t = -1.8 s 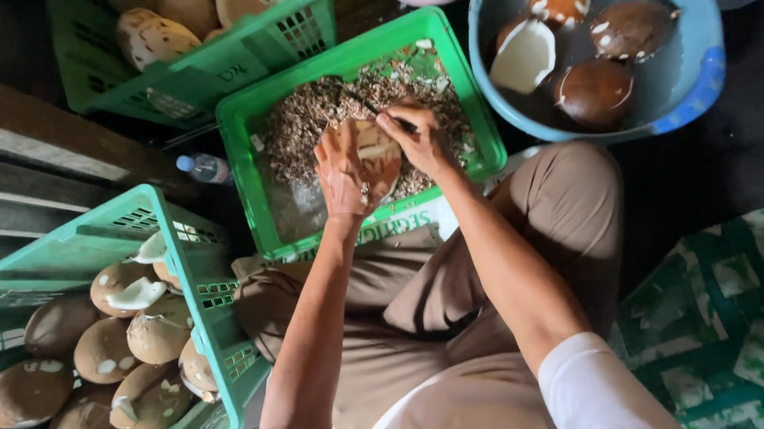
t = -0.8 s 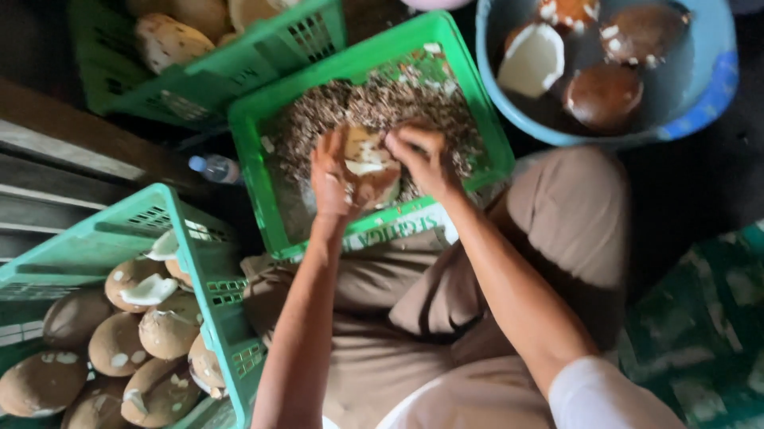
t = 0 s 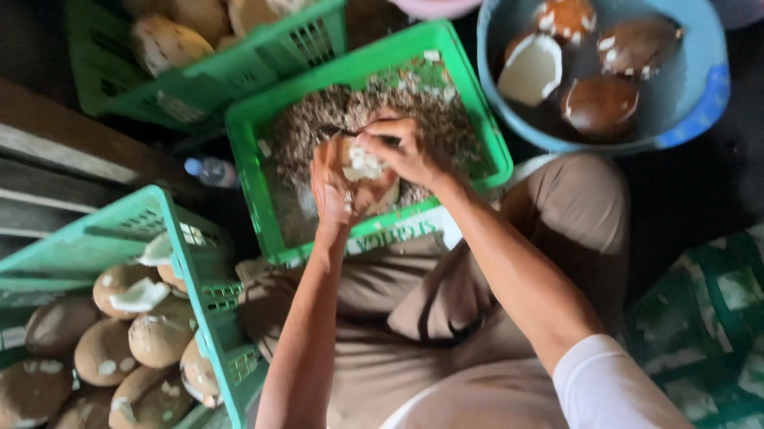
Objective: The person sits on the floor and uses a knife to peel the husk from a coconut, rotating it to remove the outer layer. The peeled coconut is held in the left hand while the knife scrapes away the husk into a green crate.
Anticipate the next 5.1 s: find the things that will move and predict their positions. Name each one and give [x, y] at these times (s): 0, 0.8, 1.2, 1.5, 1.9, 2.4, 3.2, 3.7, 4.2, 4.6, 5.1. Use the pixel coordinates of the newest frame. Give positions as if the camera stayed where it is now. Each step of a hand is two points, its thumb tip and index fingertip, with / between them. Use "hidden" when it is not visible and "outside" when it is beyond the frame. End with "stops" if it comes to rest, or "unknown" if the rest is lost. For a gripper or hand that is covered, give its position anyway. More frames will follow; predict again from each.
dark peeling knife: [368, 136] [393, 147] [369, 147] [380, 148] [411, 113] [390, 148] [396, 127] [399, 148] [366, 132] [387, 124] [409, 133]
left hand: [391, 184]/[349, 138] [389, 183]/[349, 133] [389, 184]/[348, 137] [386, 181]/[348, 137] [396, 198]/[359, 114] [399, 188]/[352, 128] [405, 183]/[354, 130] [357, 163]/[353, 125] [401, 185]/[354, 130] [394, 186]/[355, 132] [372, 184]/[353, 125]
right hand: [364, 145]/[366, 146] [369, 137]/[374, 137] [363, 148]/[362, 148] [374, 149]/[375, 148] [412, 120]/[411, 120] [374, 147]/[374, 147] [379, 129]/[383, 128] [382, 139]/[391, 131] [366, 131]/[367, 131] [393, 125]/[391, 129] [393, 130]/[393, 129]

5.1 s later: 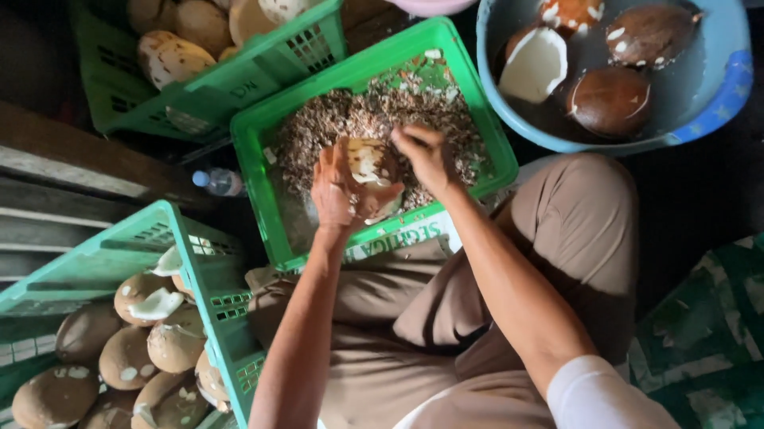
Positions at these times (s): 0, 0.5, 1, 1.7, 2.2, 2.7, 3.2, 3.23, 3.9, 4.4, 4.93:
dark peeling knife: [403, 136] [375, 131] [374, 125] [389, 119] [387, 133] [350, 142] [374, 143] [368, 147] [373, 147] [367, 126] [360, 141]
left hand: [368, 189]/[345, 132] [376, 182]/[345, 135] [395, 199]/[351, 138] [390, 192]/[352, 129] [394, 198]/[344, 138] [388, 188]/[345, 151] [390, 182]/[342, 145] [387, 185]/[343, 148] [391, 184]/[343, 140] [392, 186]/[341, 144] [400, 181]/[348, 145]
right hand: [387, 134]/[387, 133] [365, 150]/[364, 150] [368, 138]/[373, 145] [376, 136]/[378, 138] [383, 138]/[384, 139] [354, 152]/[354, 150] [360, 145]/[362, 146] [361, 150]/[362, 152] [359, 148]/[360, 144] [372, 139]/[372, 134] [359, 144]/[360, 142]

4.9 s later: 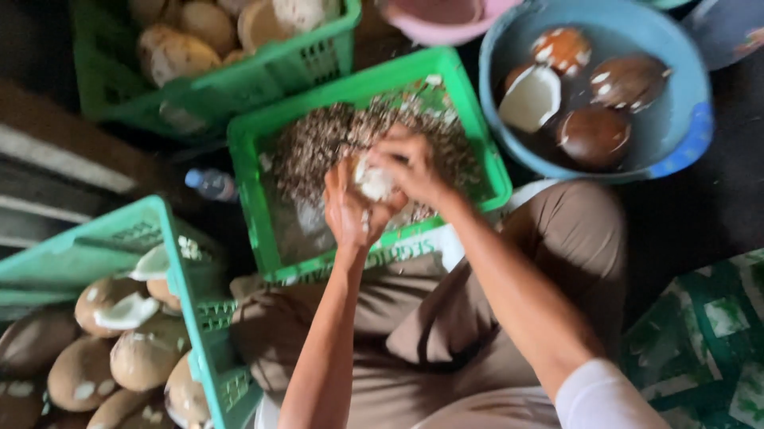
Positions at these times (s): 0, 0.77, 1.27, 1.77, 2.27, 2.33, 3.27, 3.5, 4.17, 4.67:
dark peeling knife: [372, 153] [398, 165] [405, 131] [364, 168] [359, 176] [370, 155] [402, 151] [392, 171] [404, 163] [388, 144]
left hand: [406, 195]/[358, 156] [404, 191]/[351, 149] [366, 199]/[354, 139] [387, 205]/[357, 150] [405, 204]/[363, 153] [403, 203]/[360, 151] [379, 196]/[356, 155] [396, 203]/[362, 147] [407, 200]/[362, 145] [408, 198]/[365, 144]
right hand: [371, 155]/[372, 154] [385, 158]/[383, 155] [407, 140]/[410, 138] [382, 163]/[381, 165] [370, 167]/[368, 169] [379, 160]/[376, 164] [387, 162]/[383, 162] [384, 156]/[382, 160] [387, 159]/[386, 156] [382, 142]/[381, 142]

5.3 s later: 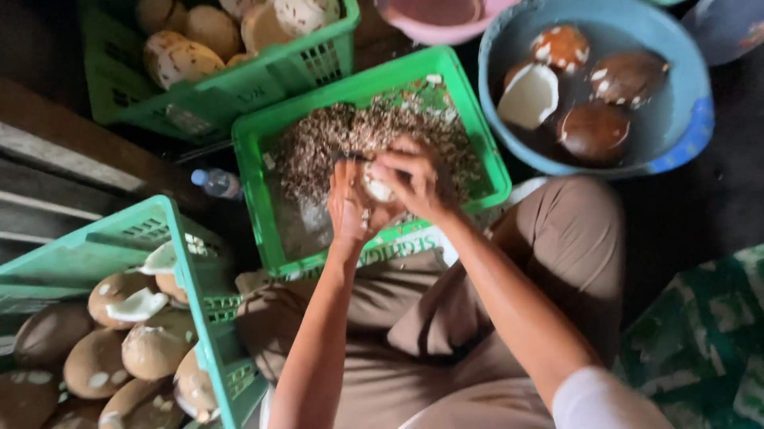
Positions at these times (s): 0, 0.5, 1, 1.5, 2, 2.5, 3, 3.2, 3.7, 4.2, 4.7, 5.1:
dark peeling knife: [370, 161] [396, 170] [401, 143] [399, 154] [396, 149] [364, 160] [411, 143] [410, 142] [371, 165] [399, 164] [413, 163] [402, 156]
left hand: [406, 205]/[362, 155] [403, 200]/[360, 149] [392, 214]/[357, 145] [416, 209]/[359, 155] [413, 207]/[356, 156] [413, 209]/[354, 160] [411, 202]/[352, 156] [408, 208]/[345, 148] [414, 206]/[358, 154] [412, 212]/[359, 159] [413, 214]/[358, 158] [407, 212]/[355, 156]
right hand: [377, 161]/[376, 161] [382, 164]/[380, 163] [405, 153]/[401, 153] [380, 155]/[386, 148] [395, 154]/[392, 153] [372, 163]/[370, 164] [414, 151]/[411, 151] [414, 150]/[410, 150] [380, 160]/[379, 159] [383, 160]/[381, 161] [397, 163]/[392, 162] [402, 156]/[397, 154]

